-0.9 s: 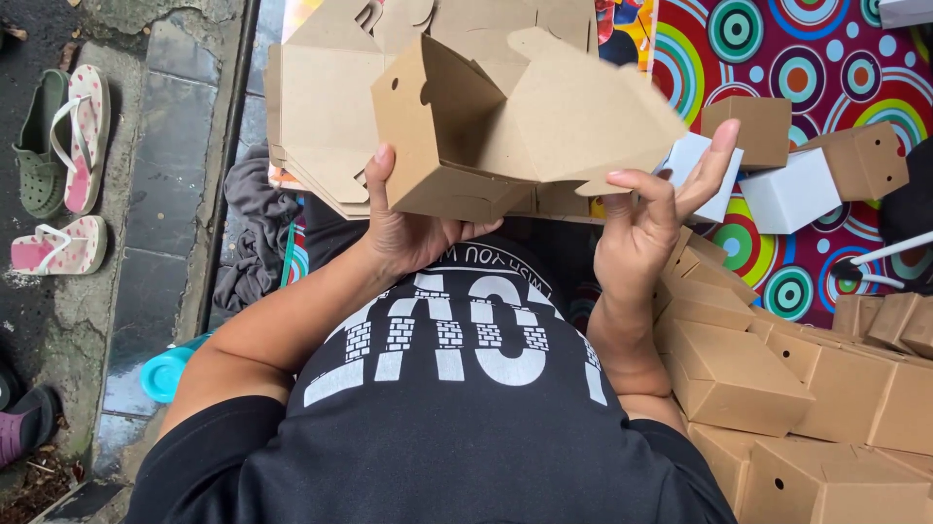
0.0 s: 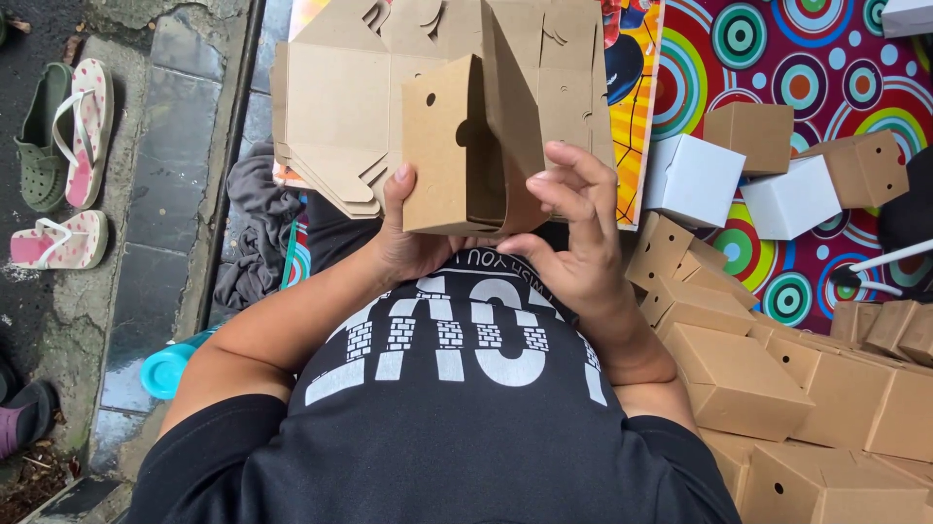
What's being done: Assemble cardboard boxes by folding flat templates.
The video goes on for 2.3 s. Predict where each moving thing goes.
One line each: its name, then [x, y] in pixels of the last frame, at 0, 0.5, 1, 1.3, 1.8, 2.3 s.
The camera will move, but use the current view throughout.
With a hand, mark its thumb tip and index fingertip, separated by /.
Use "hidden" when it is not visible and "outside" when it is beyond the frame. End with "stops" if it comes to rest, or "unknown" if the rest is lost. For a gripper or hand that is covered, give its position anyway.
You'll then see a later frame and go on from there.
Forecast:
brown cardboard box being folded: [466, 148] [467, 146] [471, 166] [492, 192] [494, 201] [502, 214]
left hand: [401, 159]/[480, 148] [412, 171]/[487, 161] [488, 263]/[414, 110] [489, 275]/[464, 152] [486, 283]/[464, 163] [494, 296]/[478, 179]
right hand: [495, 243]/[533, 184] [482, 226]/[521, 194] [523, 209]/[545, 168] [534, 189]/[528, 168] [516, 222]/[508, 211] [523, 221]/[538, 168]

